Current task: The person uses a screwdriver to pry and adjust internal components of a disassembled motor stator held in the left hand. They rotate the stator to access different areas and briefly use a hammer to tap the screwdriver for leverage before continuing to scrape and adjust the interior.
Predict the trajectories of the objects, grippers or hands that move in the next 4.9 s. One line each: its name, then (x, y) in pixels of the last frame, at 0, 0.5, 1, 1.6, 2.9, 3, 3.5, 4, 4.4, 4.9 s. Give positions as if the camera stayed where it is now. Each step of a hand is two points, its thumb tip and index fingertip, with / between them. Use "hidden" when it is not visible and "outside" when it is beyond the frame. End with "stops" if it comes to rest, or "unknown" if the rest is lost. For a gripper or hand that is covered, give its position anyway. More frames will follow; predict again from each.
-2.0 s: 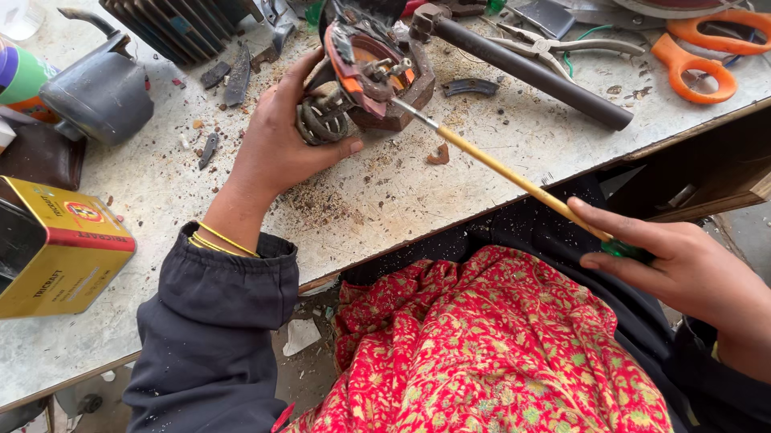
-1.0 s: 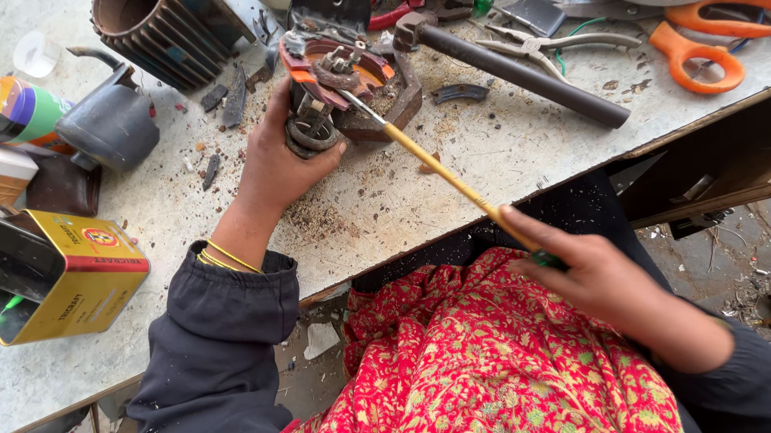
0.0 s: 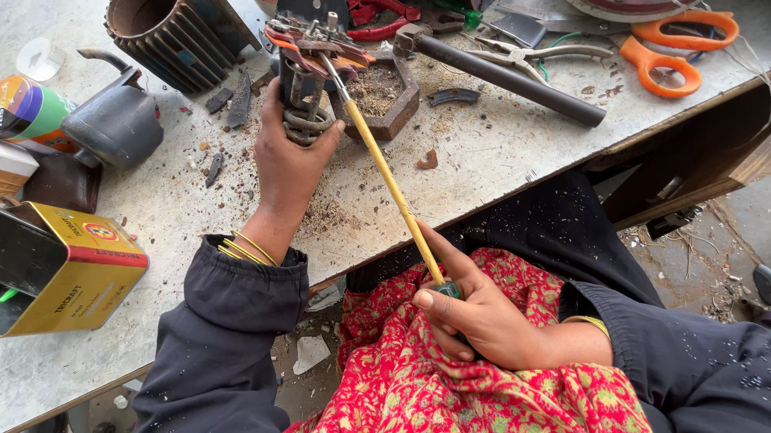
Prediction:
long screwdriver with yellow shaft and green handle: (402, 204) (479, 175) (421, 197) (480, 210) (505, 240) (499, 244) (515, 255) (520, 261) (508, 270) (503, 257)
rusty red-orange metal assembly with coil and black disc: (313, 58) (295, 77) (294, 65) (278, 75) (315, 135) (312, 143) (343, 150) (363, 153) (361, 165) (311, 159)
left hand: (342, 129)/(283, 78) (339, 153)/(266, 73) (332, 141)/(275, 72) (329, 140)/(232, 66) (334, 171)/(285, 100) (329, 168)/(284, 103) (347, 172)/(309, 95) (366, 189)/(337, 80) (390, 199)/(374, 141) (289, 193)/(250, 111)
right hand: (423, 301)/(415, 229) (518, 235)/(493, 179) (449, 275)/(437, 218) (506, 292)/(499, 224) (562, 315)/(542, 255) (570, 318)/(548, 265) (579, 319)/(556, 265) (584, 319)/(558, 267) (579, 325)/(550, 276) (588, 318)/(557, 263)

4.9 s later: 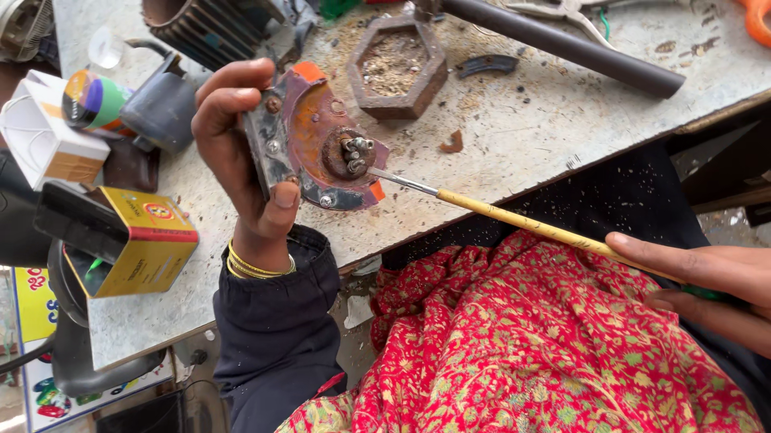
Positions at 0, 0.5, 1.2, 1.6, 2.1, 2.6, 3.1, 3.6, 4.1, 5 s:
long screwdriver with yellow shaft and green handle: (554, 232) (555, 207) (492, 180) (549, 185) (532, 197) (539, 204) (555, 203) (541, 219) (618, 210) (573, 166)
rusty red-orange metal assembly with coil and black disc: (318, 142) (277, 161) (260, 126) (260, 166) (276, 160) (267, 175) (272, 176) (293, 180) (303, 200) (281, 146)
left hand: (294, 184)/(248, 92) (218, 185)/(214, 98) (180, 135)/(169, 79) (185, 172)/(195, 80) (204, 158)/(226, 83) (209, 184)/(212, 115) (203, 150)/(220, 130) (236, 148)/(248, 119) (229, 190)/(252, 158) (187, 138)/(210, 139)
right hand: (657, 305)/(621, 241) (655, 269)/(604, 205) (553, 263)/(534, 195) (662, 251)/(609, 179) (621, 261)/(586, 192) (648, 270)/(603, 192) (676, 269)/(624, 195) (630, 294)/(601, 222) outside/(705, 224) (680, 260)/(648, 177)

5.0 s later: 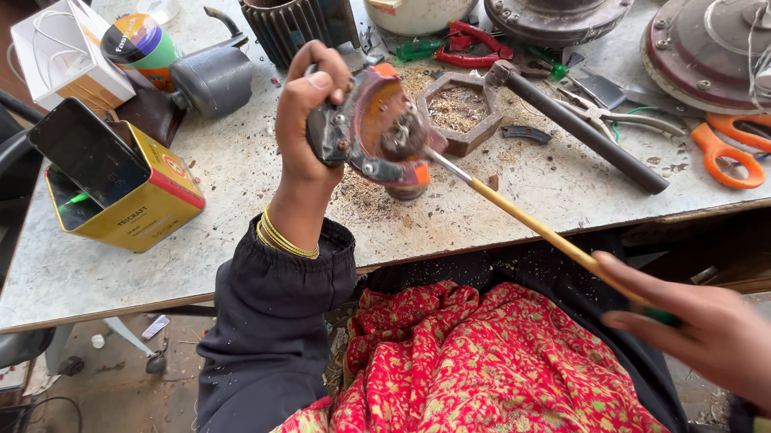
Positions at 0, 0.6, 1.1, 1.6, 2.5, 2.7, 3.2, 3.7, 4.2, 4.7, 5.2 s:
long screwdriver with yellow shaft and green handle: (552, 237) (487, 220) (500, 265) (539, 276) (587, 279) (575, 264) (556, 253) (587, 203) (601, 215) (555, 222) (524, 236)
rusty red-orange metal assembly with coil and black disc: (376, 125) (349, 128) (356, 122) (392, 143) (380, 197) (386, 188) (370, 204) (360, 207) (373, 198) (368, 195) (349, 198)
left hand: (310, 85)/(316, 96) (338, 108)/(342, 85) (352, 122)/(356, 119) (365, 150)/(348, 152) (406, 222)/(377, 208) (398, 199)/(405, 172) (407, 191)/(417, 183) (383, 203)/(403, 204) (395, 153)/(375, 167) (385, 140)/(366, 163) (383, 238)/(353, 183)
right hand: (618, 329)/(606, 259) (557, 311)/(545, 251) (580, 363)/(559, 297) (597, 357)/(587, 296) (659, 351)/(637, 289) (641, 326)/(626, 276) (623, 291)/(603, 258) (651, 202)/(636, 174) (685, 194)/(700, 228) (634, 248)/(609, 207) (575, 265)/(589, 247)

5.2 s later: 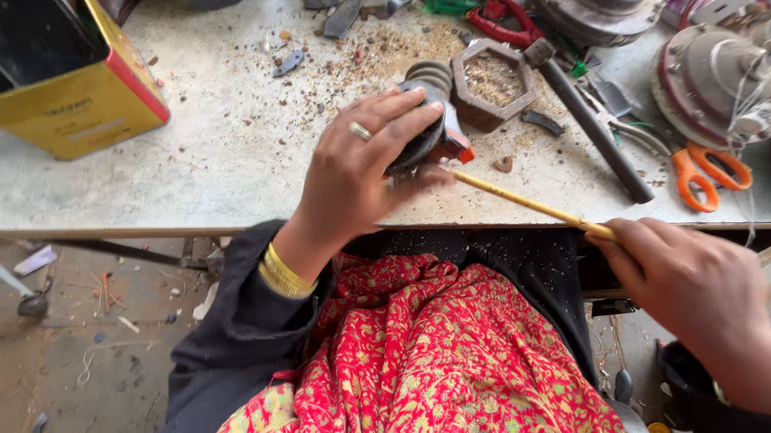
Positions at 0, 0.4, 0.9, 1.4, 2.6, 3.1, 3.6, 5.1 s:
long screwdriver with yellow shaft and green handle: (552, 212) (567, 231) (551, 221) (569, 234) (529, 196) (537, 201) (575, 214) (605, 208)
rusty red-orange metal assembly with coil and black disc: (428, 126) (422, 159) (490, 100) (507, 77) (485, 18) stops
left hand: (457, 182)/(437, 110) (488, 127)/(448, 93) (492, 30)/(514, 24) (469, 166)/(449, 76) (439, 90)/outside (437, 95)/(447, 15) (443, 93)/(449, 11) (449, 93)/(450, 26)
right hand: (598, 247)/(615, 233) (617, 258)/(638, 249) (575, 265)/(569, 259) (597, 299)/(572, 264) (536, 261)/(533, 206) (553, 277)/(545, 219) (614, 273)/(574, 232) (654, 259)/(608, 215)

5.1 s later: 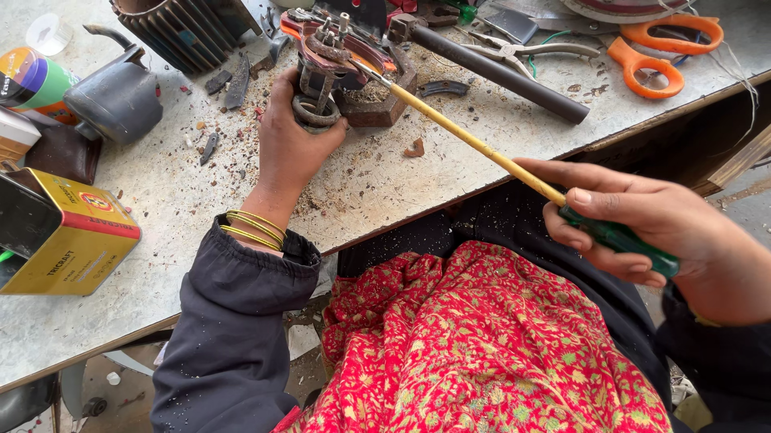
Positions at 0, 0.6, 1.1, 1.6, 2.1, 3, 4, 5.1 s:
long screwdriver with yellow shaft and green handle: (508, 165) (455, 168) (405, 183) (377, 185) (493, 194) (399, 196) (465, 214) (508, 202)
rusty red-orange metal assembly with coil and black disc: (335, 51) (316, 48) (301, 43) (300, 45) (350, 78) (318, 54) (323, 75) (323, 91)
left hand: (343, 122)/(306, 72) (333, 118)/(293, 67) (322, 108)/(281, 67) (313, 105)/(276, 67) (337, 138)/(311, 82) (327, 111)/(288, 67) (327, 102)/(267, 59) (328, 138)/(262, 94)
right hand: (578, 197)/(522, 168) (509, 214)/(469, 174) (441, 242)/(418, 193) (400, 246)/(387, 197) (529, 259)/(509, 195) (412, 273)/(411, 209) (518, 298)/(492, 229) (574, 276)/(561, 211)

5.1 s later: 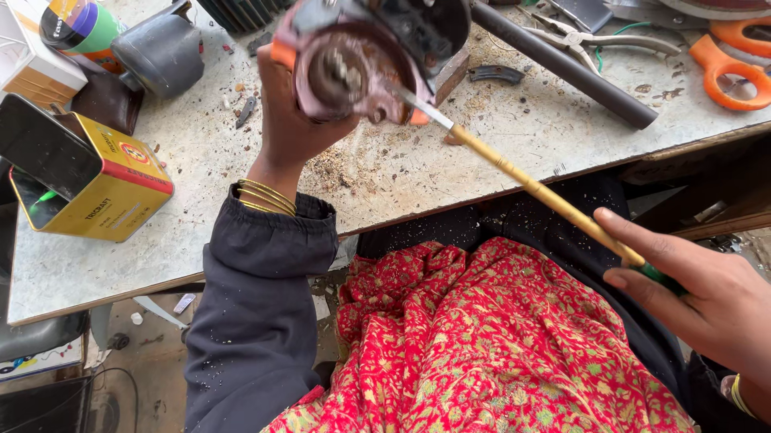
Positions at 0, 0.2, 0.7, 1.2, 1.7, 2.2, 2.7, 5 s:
long screwdriver with yellow shaft and green handle: (548, 197) (572, 180) (569, 191) (566, 207) (605, 194) (591, 183) (558, 194) (529, 207)
rusty red-orange metal assembly with coil and black disc: (367, 58) (395, 48) (425, 62) (416, 82) (434, 92) (423, 109) (407, 114) hidden
left hand: (367, 110)/(304, 56) (378, 113)/(343, 55) (390, 117)/(372, 56) (396, 120)/(366, 54) (398, 127)/(382, 62) (390, 115)/(365, 85) (355, 81)/(353, 82) unknown
right hand: (609, 283)/(606, 213) (623, 270)/(621, 199) (618, 267)/(614, 208) (615, 278)/(600, 216) (676, 275)/(650, 205) (658, 244)/(632, 188) (615, 250)/(597, 200) (600, 276)/(572, 233)

